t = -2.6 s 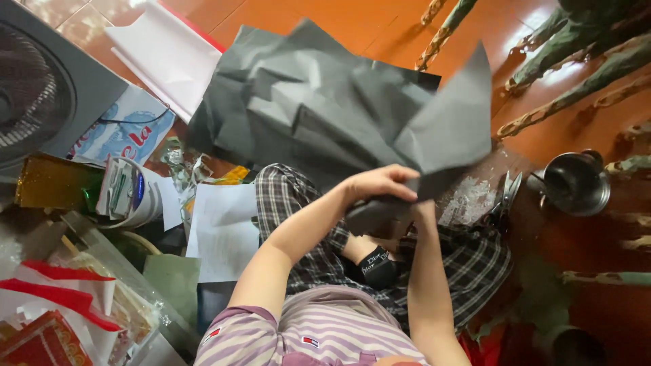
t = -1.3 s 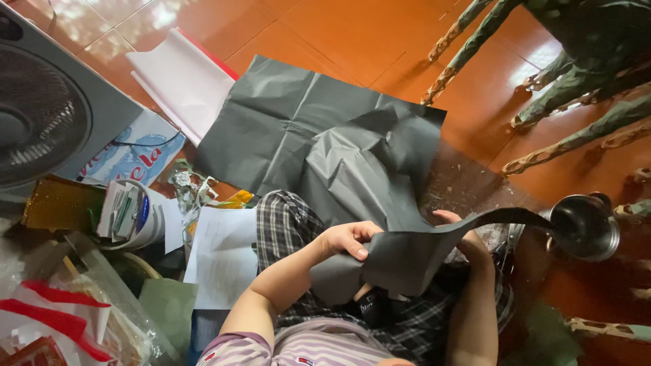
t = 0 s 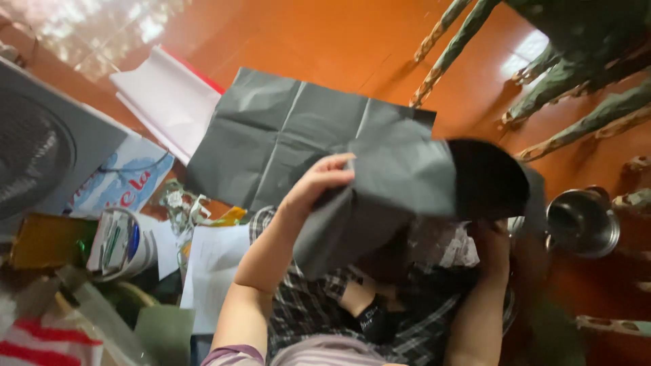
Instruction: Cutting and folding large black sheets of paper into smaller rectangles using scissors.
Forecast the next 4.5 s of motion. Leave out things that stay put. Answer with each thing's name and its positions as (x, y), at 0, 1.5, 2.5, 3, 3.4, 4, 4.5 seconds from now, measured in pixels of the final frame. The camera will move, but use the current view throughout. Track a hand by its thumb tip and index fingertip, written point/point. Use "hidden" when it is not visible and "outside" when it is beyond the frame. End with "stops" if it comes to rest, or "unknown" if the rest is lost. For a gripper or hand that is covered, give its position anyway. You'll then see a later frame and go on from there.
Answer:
folded black paper sheet: (412, 188) (399, 178) (407, 131) (393, 181) stops
left hand: (354, 177)/(365, 165) (310, 144)/(309, 145) (254, 103)/(260, 91) (309, 199)/(307, 200) (304, 203)/(303, 208) (300, 206)/(295, 207) (300, 209)/(295, 211)
right hand: (477, 223)/(478, 220) (499, 206)/(500, 214) (579, 161)/(585, 152) (468, 244)/(476, 255) (467, 246)/(474, 250) (464, 245)/(471, 248) (464, 240)/(469, 245)

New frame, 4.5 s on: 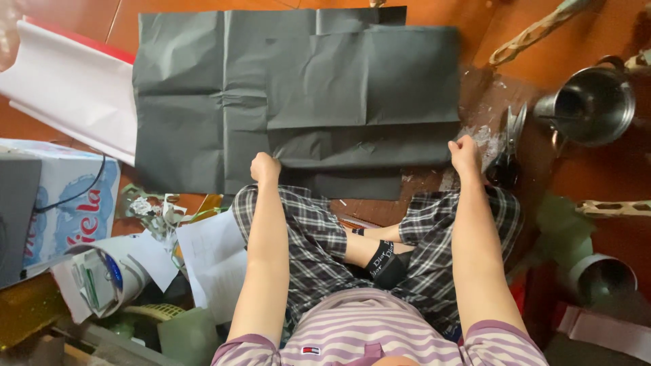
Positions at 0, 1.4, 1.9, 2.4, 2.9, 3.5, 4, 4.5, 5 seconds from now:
folded black paper sheet: (363, 99) (361, 110) (360, 107) (362, 113) (361, 112) (362, 98) stops
left hand: (273, 161)/(269, 164) (374, 158)/(372, 134) (372, 156)/(366, 132) (375, 169)/(361, 133) (369, 172)/(359, 132) (343, 155)/(317, 130) (323, 138)/(306, 129) stops
right hand: (451, 142)/(456, 145) (451, 131)/(455, 119) (450, 129)/(456, 116) (452, 129)/(459, 119) (369, 161)/(362, 145) (421, 134)/(435, 120) (423, 132)/(441, 118) stops

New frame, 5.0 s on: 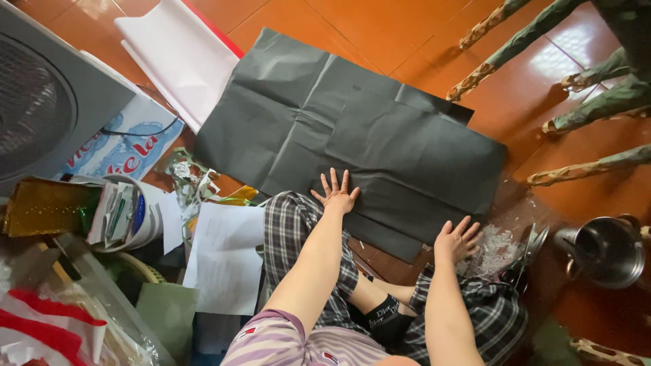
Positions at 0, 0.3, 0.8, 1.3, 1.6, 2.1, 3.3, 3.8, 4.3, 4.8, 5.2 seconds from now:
left hand: (357, 187)/(345, 172) (357, 189)/(345, 173) (357, 190)/(344, 174) (356, 189)/(343, 173) (356, 188)/(343, 173) (356, 187)/(343, 172) (356, 185)/(343, 170) (356, 184)/(344, 169) (356, 183)/(344, 168) (373, 183)/(369, 160) (390, 197)/(398, 178)

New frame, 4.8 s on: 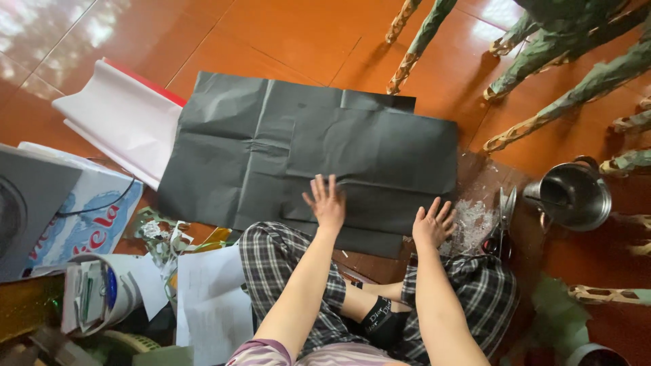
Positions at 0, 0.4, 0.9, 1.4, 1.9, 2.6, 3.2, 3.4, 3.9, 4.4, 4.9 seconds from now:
folded black paper sheet: (370, 171) (374, 170) (378, 178) (346, 172) (337, 185) (339, 193) (344, 202) (353, 193) (370, 198) stops
left hand: (343, 193)/(333, 173) (364, 201)/(366, 181) (299, 170)/(284, 167) (265, 192)/(253, 190) (255, 191)/(253, 193) (254, 201)/(252, 200) (252, 197)/(248, 201) (253, 175)/(253, 178) (289, 207)/(282, 212) (290, 200)/(281, 210) (288, 199)/(281, 209)
right hand: (422, 208)/(439, 198) (423, 209)/(441, 198) (441, 210)/(444, 207) (438, 200)/(438, 198) (421, 176)/(427, 173) (420, 169)/(428, 168) (426, 169)/(430, 172) (453, 161)/(459, 165) (446, 236)/(458, 237) (454, 219)/(457, 231) (450, 219)/(454, 229)

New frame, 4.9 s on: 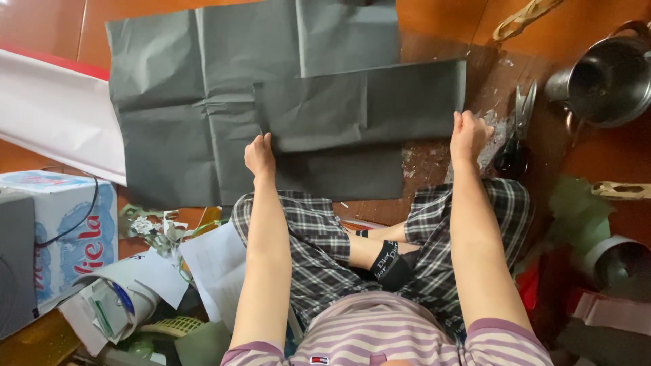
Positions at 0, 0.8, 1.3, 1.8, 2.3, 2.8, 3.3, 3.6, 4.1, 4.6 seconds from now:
folded black paper sheet: (360, 105) (354, 113) (351, 114) (357, 112) (363, 107) (364, 106) (360, 112) (365, 119) (361, 110) (368, 116)
left hand: (270, 133)/(266, 146) (352, 150)/(349, 123) (361, 151)/(358, 125) (349, 150)/(357, 123) (320, 137)/(308, 118) (311, 132)/(295, 116) (357, 132)/(356, 108) (351, 130)/(346, 104) (283, 100)/(264, 75) (281, 139)/(270, 113)
right hand: (454, 111)/(459, 122) (450, 114)/(458, 123) (452, 115)/(459, 120) (351, 172)/(356, 145) (402, 141)/(413, 121) (419, 131)/(433, 113) (418, 138)/(434, 117) (385, 128)/(393, 109) (423, 85)/(438, 56) (474, 132)/(488, 114)

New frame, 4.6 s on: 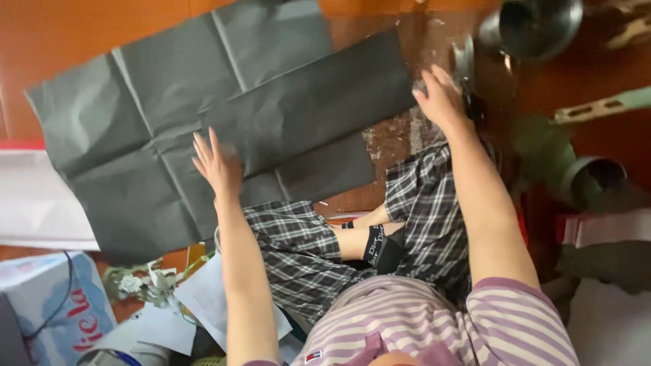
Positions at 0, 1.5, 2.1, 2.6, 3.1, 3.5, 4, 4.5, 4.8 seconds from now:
red-handled scissors: (465, 73) (451, 83) (325, 164) (287, 194) (261, 175) (264, 171) (258, 153) (241, 137) (256, 123)
left hand: (230, 152)/(211, 129) (259, 159)/(264, 155) (271, 152)/(274, 154) (269, 138)/(271, 146) (271, 141)/(274, 148) stops
right hand: (417, 92)/(425, 71) (452, 105)/(470, 84) (347, 166)/(345, 138) (316, 181)/(313, 189) (284, 163)/(284, 176) (281, 165)/(284, 174) (269, 149)/(280, 163) (254, 132)/(267, 144) (261, 121)/(277, 132)

